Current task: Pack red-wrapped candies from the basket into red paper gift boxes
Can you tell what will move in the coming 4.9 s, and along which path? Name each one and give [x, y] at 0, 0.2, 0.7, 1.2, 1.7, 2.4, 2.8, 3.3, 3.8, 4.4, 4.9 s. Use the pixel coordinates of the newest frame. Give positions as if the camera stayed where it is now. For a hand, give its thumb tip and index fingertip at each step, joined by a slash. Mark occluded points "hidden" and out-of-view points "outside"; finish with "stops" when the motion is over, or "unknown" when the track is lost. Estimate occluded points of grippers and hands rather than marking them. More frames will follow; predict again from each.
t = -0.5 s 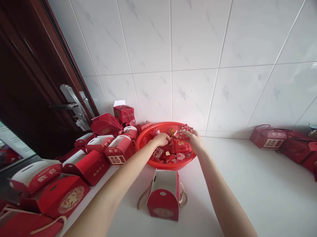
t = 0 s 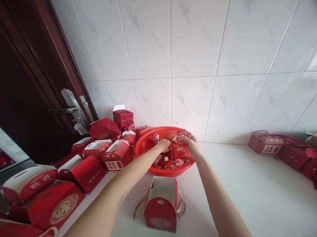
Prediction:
left hand: [168, 151]/[169, 150] [167, 148]/[166, 149] [167, 136]/[170, 144] [170, 136]/[173, 128] [176, 143]/[180, 140] [165, 145]/[168, 146] [169, 174]/[168, 166] [171, 141]/[174, 141] [169, 145]/[172, 145] [165, 147]/[170, 146] [161, 153]/[163, 151]
right hand: [179, 136]/[180, 135] [179, 135]/[179, 135] [180, 135]/[180, 135] [180, 134]/[180, 134] [183, 132]/[186, 132] [183, 132]/[186, 132] [183, 133]/[185, 133] [183, 133]/[185, 132] [182, 133]/[183, 133] stops

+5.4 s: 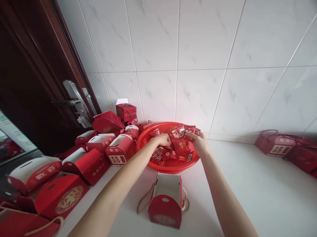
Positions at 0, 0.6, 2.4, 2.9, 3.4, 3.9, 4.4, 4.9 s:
red gift box with rope handles and gold emblem: [166, 201] [166, 201] [166, 201] [167, 206] [166, 208] stops
handful of red-wrapped candies: [185, 134] [185, 134] [181, 158] [170, 167] [167, 176] [172, 185] [166, 172] [171, 190]
left hand: [169, 149]/[170, 148] [184, 165]/[179, 159] [164, 176]/[161, 178] [159, 190]/[161, 184] [157, 213]/[163, 182] [152, 213]/[162, 180] [151, 211]/[162, 188] [150, 212]/[162, 180]
right hand: [186, 131]/[187, 131] [186, 132]/[187, 132] [175, 156]/[181, 159] [162, 168]/[170, 168] [165, 179]/[159, 176] [173, 185]/[172, 186] [154, 175]/[160, 173] [166, 181]/[171, 188]

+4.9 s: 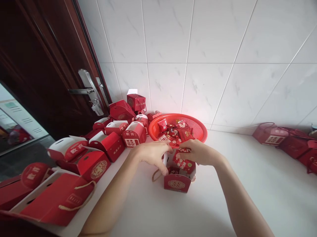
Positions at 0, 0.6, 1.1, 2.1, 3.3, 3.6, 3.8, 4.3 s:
red gift box with rope handles and gold emblem: [178, 176] [177, 176] [178, 176] [178, 175] [177, 172] [177, 172] [178, 172] [192, 172]
handful of red-wrapped candies: [182, 161] [179, 161] [178, 169] hidden hidden hidden hidden hidden
left hand: [167, 175]/[173, 157] [168, 175]/[178, 165] [168, 176]/[174, 155] [179, 170]/[176, 157] [171, 167]/[164, 164] [171, 168]/[165, 166] [171, 168]/[165, 165] [186, 181]/[188, 146]
right hand: [179, 155]/[183, 159] [176, 146]/[177, 148] [180, 157]/[180, 155] [187, 166]/[180, 155] [180, 163]/[184, 166] [182, 161]/[183, 167] [182, 166]/[185, 167] [198, 162]/[199, 160]

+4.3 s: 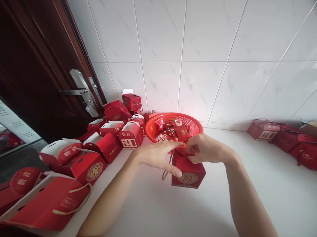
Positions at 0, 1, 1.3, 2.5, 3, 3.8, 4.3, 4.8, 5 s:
red gift box with rope handles and gold emblem: [188, 170] [195, 169] [195, 171] [193, 167] [197, 173] [198, 173] stops
left hand: [182, 179]/[184, 144] [187, 163]/[195, 145] [188, 161]/[194, 147] [189, 172]/[191, 142] [185, 175]/[189, 160] [182, 163]/[188, 160] [182, 167]/[190, 161] [183, 172]/[190, 154] [185, 180]/[193, 155]
right hand: [194, 159]/[195, 158] [197, 150]/[199, 152] [197, 152]/[198, 154] [200, 157]/[200, 157] [203, 167]/[205, 167] [205, 166]/[207, 166] stops

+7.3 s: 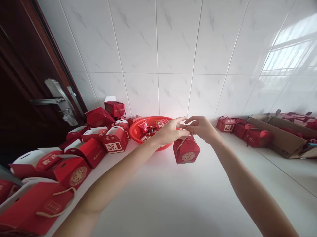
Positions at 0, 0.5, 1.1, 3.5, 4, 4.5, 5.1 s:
red gift box with rope handles and gold emblem: [186, 149] [188, 150] [187, 159] [234, 129] stops
left hand: [191, 133]/[188, 117] [186, 144]/[184, 141] [186, 153]/[184, 152] [182, 178]/[185, 178] stops
right hand: [183, 129]/[185, 125] [183, 126]/[185, 121] [183, 141]/[182, 136] [238, 117]/[235, 117] unknown

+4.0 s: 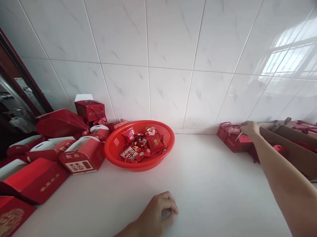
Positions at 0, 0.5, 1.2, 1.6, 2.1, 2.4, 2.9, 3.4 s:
red and white gift box with double-happiness label: [83, 156] [83, 156] [83, 156] [83, 156] [83, 158] [87, 168] [99, 197] [140, 194]
left hand: [174, 217]/[179, 219] [174, 216]/[179, 219] [176, 217]/[180, 216] [140, 215]/[147, 212] [75, 148]/[77, 151] unknown

